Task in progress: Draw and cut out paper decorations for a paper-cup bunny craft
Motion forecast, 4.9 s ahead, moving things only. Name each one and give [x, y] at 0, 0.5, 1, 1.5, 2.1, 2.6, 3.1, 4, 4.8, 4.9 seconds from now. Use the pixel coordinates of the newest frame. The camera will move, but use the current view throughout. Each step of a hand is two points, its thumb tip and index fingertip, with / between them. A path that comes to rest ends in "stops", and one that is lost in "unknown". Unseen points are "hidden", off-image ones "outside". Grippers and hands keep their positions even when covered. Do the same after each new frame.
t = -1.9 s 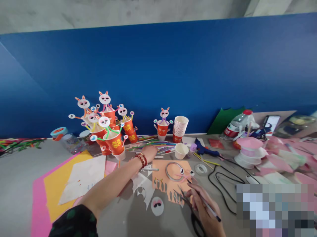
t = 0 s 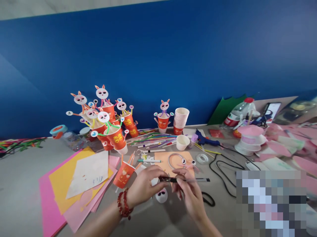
black gel pen: [184, 180] [160, 151] [162, 150] [162, 150] [162, 150] [161, 152] [163, 158] [187, 198] [177, 191] [176, 191]
left hand: [169, 182]/[171, 179] [155, 153]/[155, 155] [162, 175]/[164, 170] [161, 201]/[161, 188] [160, 198]/[163, 186] [162, 199]/[164, 186] [148, 180]/[148, 167] [149, 211]/[156, 207] [160, 209]/[162, 196] [160, 209]/[162, 196]
right hand: [178, 176]/[173, 172] [187, 178]/[184, 171] [183, 188]/[180, 190] [179, 194]/[177, 197] [194, 177]/[192, 177] [161, 150]/[161, 145] [168, 156]/[167, 158] [175, 189]/[177, 191] [169, 190]/[171, 196] [168, 190]/[170, 196]

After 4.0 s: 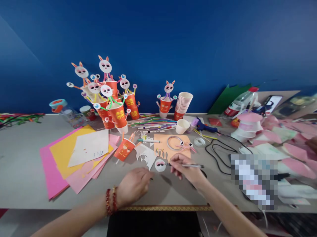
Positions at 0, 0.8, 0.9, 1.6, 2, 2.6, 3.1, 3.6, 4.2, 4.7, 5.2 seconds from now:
black gel pen: [185, 165] [175, 163] stops
left hand: [147, 178]/[154, 176] [157, 179]/[160, 169] stops
right hand: [174, 161]/[175, 163] [167, 164]/[168, 169] stops

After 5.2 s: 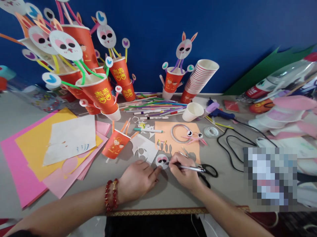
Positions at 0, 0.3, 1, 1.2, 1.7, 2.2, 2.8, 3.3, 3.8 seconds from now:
black gel pen: [186, 167] [186, 168] [187, 168] [185, 168] [184, 168] [184, 168] [191, 165] [195, 174] [189, 184]
left hand: [158, 180]/[161, 168] [157, 179]/[161, 167] [158, 180]/[161, 167] [158, 179]/[161, 168] [158, 180]/[161, 168] [158, 180]/[161, 168] [157, 180]/[162, 167] [151, 168]/[158, 167] [162, 180]/[170, 176]
right hand: [172, 163]/[174, 170] [172, 163]/[174, 169] [173, 163]/[174, 169] [171, 163]/[173, 169] [170, 163]/[171, 169] [170, 163]/[172, 169] [173, 159]/[174, 163] [177, 167]/[177, 169] [174, 180]/[171, 181]

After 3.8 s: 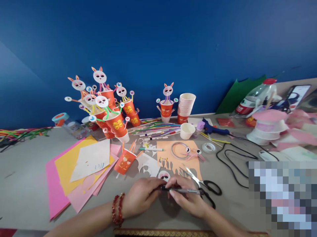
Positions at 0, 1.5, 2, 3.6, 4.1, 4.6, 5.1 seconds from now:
black gel pen: [181, 190] [192, 176] hidden [155, 137] stops
red paper cup with orange straws: [125, 161] [125, 161] [125, 161] [131, 159] [154, 170] [151, 173] [151, 177]
left hand: [161, 191]/[169, 188] [194, 178]/[192, 177] [179, 170]/[175, 168] [134, 166]/[125, 150] [159, 182]/[149, 157] [151, 188]/[148, 159] [149, 191]/[149, 159]
right hand: [171, 190]/[168, 191] [192, 166]/[191, 188] [194, 163]/[185, 177] [174, 175]/[180, 184] [158, 181]/[158, 161] [156, 181]/[155, 161] [156, 185]/[153, 165]

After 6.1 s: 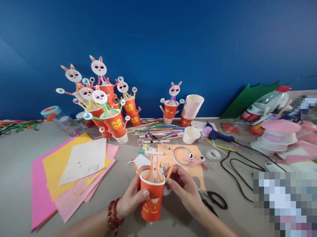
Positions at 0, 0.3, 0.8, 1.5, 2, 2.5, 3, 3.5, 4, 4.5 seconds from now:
red paper cup with orange straws: [152, 197] [152, 197] [153, 198] [155, 196] [154, 198] [155, 196] [156, 195] [156, 191] [152, 180] [145, 172]
left hand: [148, 191]/[155, 171] [147, 194]/[152, 167] [150, 201]/[154, 172] [154, 202]/[154, 172] [153, 197]/[156, 173] [142, 174]/[150, 169] [142, 170]/[143, 173] [152, 186]/[157, 173] [147, 172]/[152, 167] [142, 167]/[144, 162]
right hand: [167, 178]/[167, 179] [167, 178]/[169, 181] [174, 170]/[174, 174] [165, 175]/[160, 173] [165, 173]/[164, 179] [167, 170]/[164, 176] [168, 169]/[164, 174] [169, 167]/[166, 172] [165, 172]/[164, 166] [175, 166]/[174, 166]

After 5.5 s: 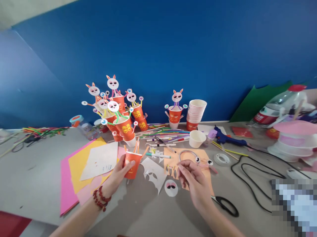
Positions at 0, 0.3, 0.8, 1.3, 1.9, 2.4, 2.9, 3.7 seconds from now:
left hand: [133, 159]/[134, 155] [135, 161]/[133, 158] [133, 162]/[130, 154] [135, 168]/[129, 151] [152, 192]/[159, 182] [158, 196]/[163, 186] [173, 197]/[171, 183] [171, 197]/[171, 184]
right hand: [181, 165]/[179, 168] [180, 163]/[179, 166] [185, 161]/[185, 164] [202, 155]/[202, 157] [201, 156]/[201, 158] [202, 155]/[202, 157] [207, 154]/[207, 155] [251, 167]/[250, 167]

